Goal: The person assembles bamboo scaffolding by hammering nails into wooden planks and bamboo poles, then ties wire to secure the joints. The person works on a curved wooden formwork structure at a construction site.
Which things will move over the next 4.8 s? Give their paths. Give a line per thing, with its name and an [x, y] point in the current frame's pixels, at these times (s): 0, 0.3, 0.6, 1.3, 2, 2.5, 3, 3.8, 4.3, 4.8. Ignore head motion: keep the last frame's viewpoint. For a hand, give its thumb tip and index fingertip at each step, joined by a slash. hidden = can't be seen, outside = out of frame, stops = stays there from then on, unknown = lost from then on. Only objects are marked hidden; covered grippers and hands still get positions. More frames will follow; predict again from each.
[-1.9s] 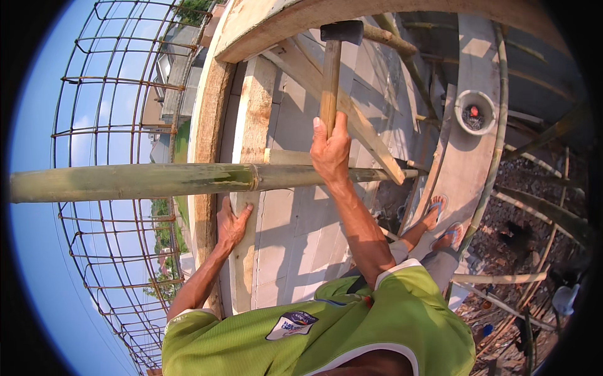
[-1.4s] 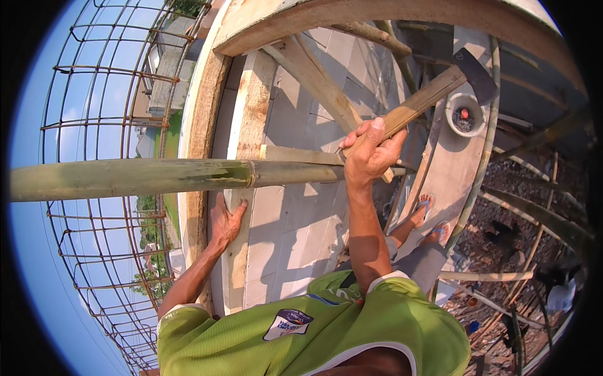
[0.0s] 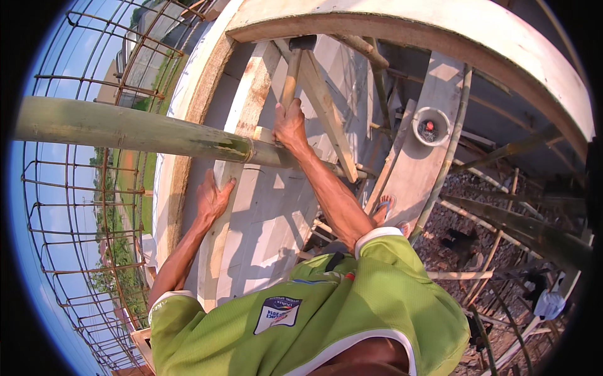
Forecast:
hatchet-style hammer with wooden handle: [293, 75] [292, 76] [362, 135] [435, 284] [417, 271] [445, 245] [406, 273] [408, 274] [405, 274] [408, 260]
left hand: [233, 187]/[216, 184] [234, 181]/[218, 179] [235, 178]/[217, 172] outside unknown
right hand: [287, 103]/[294, 108] [282, 112]/[289, 113] [360, 167]/[368, 167] [422, 282]/[415, 287] [406, 276]/[404, 281] [424, 255]/[429, 261] [399, 271]/[399, 276] [401, 259]/[403, 261] [390, 274]/[390, 275] [393, 262]/[392, 261]

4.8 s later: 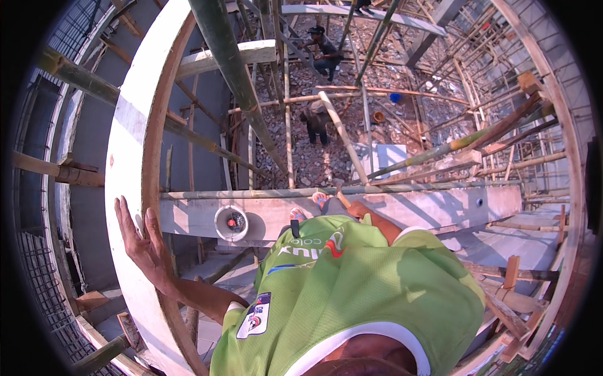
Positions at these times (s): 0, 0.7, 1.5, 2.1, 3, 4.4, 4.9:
hatchet-style hammer with wooden handle: [344, 200] [353, 212] [359, 189] [335, 133] [290, 62] hidden hidden
left hand: [144, 211]/[123, 197] [144, 164]/[122, 156] [138, 162]/[122, 158] [132, 165]/[120, 158] [135, 180]/[114, 165] [148, 159]/[123, 154] [146, 162]/[123, 158]
right hand: [351, 214]/[352, 214] [358, 225]/[357, 223] [361, 200]/[365, 197] [320, 151]/[326, 144] [287, 65]/[279, 55] [361, 205]/[361, 206] [356, 207]/[357, 207]

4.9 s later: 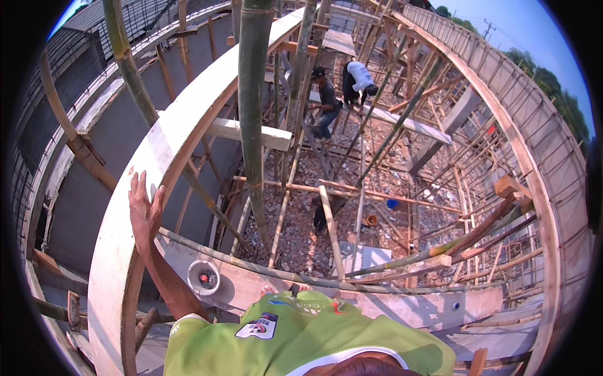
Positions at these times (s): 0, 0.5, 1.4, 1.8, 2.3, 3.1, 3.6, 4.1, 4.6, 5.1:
hatchet-style hammer with wooden handle: hidden [329, 285] [306, 291] [312, 289] [313, 287] [314, 286] [313, 285] [313, 286] [311, 287] [311, 269]
right hand: [326, 297]/[327, 298] [327, 296]/[328, 295] [304, 299]/[312, 299] [306, 298]/[312, 298] [311, 295]/[313, 296] [309, 296]/[313, 296] [309, 295]/[314, 296] [311, 295]/[315, 296] [308, 296]/[313, 296] [306, 281]/[309, 280]

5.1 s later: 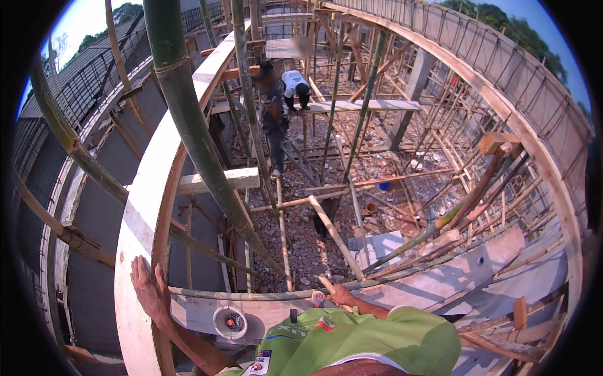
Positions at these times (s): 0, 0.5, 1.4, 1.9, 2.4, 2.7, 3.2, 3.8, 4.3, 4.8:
hatchet-style hammer with wooden handle: [327, 284] [292, 187] [240, 170] [251, 164] [244, 152] [242, 156] [237, 163] [236, 165] [250, 164] [256, 162]
left hand: [153, 269]/[138, 260] [155, 265]/[141, 255] [155, 262]/[141, 253] [156, 262]/[141, 253] [151, 265]/[136, 256] [149, 265]/[132, 255] [138, 272]/[123, 263] [135, 270]/[121, 259] [150, 267]/[133, 255] [161, 272]/[142, 255]
right hand: [327, 297]/[329, 294] [275, 208]/[283, 185] [233, 188]/[239, 167] [246, 175]/[252, 166] [241, 171]/[250, 163] [241, 173]/[249, 166] [235, 178]/[243, 169] [237, 178]/[245, 169] [244, 174]/[251, 169] [247, 174]/[254, 170]

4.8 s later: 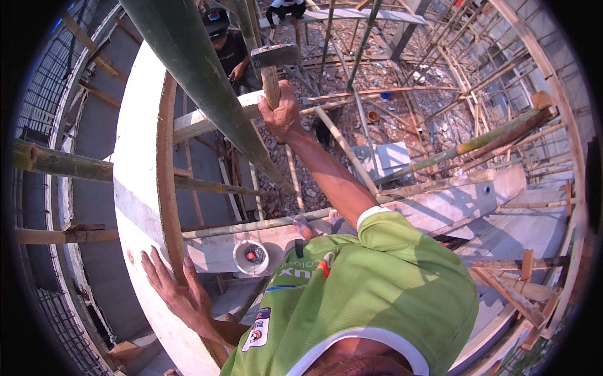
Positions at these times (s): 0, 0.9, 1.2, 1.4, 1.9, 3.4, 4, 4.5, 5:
hatchet-style hammer with wooden handle: [271, 83] [284, 127] [268, 90] [270, 87] [232, 87] [357, 240] [360, 242] hidden hidden
left hand: [182, 262]/[154, 249] [186, 264]/[154, 253] [182, 265]/[151, 253] [177, 259]/[144, 249] [156, 222]/[125, 207] [232, 158]/[215, 160] unknown
right hand: [261, 100]/[270, 93] [272, 102]/[281, 114] [257, 101]/[265, 94] [259, 101]/[267, 94] [235, 109]/[247, 97] [354, 241]/[354, 245] [357, 240]/[360, 240] [363, 239]/[364, 241] [331, 170]/[331, 167]

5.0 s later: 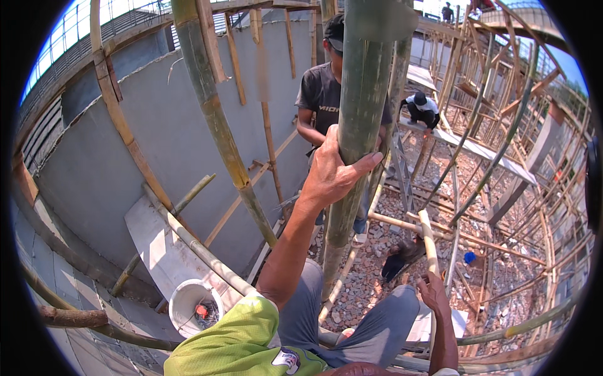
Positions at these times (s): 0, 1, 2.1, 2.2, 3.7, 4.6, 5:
left hand: [385, 156]/[361, 133] [368, 154]/[351, 129] [362, 153]/[348, 130] [362, 152]/[348, 130] [366, 159]/[350, 129] [371, 158]/[354, 130] [373, 158]/[358, 129]
right hand: [420, 283]/[421, 280] [341, 211]/[355, 173] [379, 210]/[379, 214] [379, 210]/[380, 214] [379, 210]/[379, 213] [386, 208]/[385, 209] [385, 207]/[385, 208]

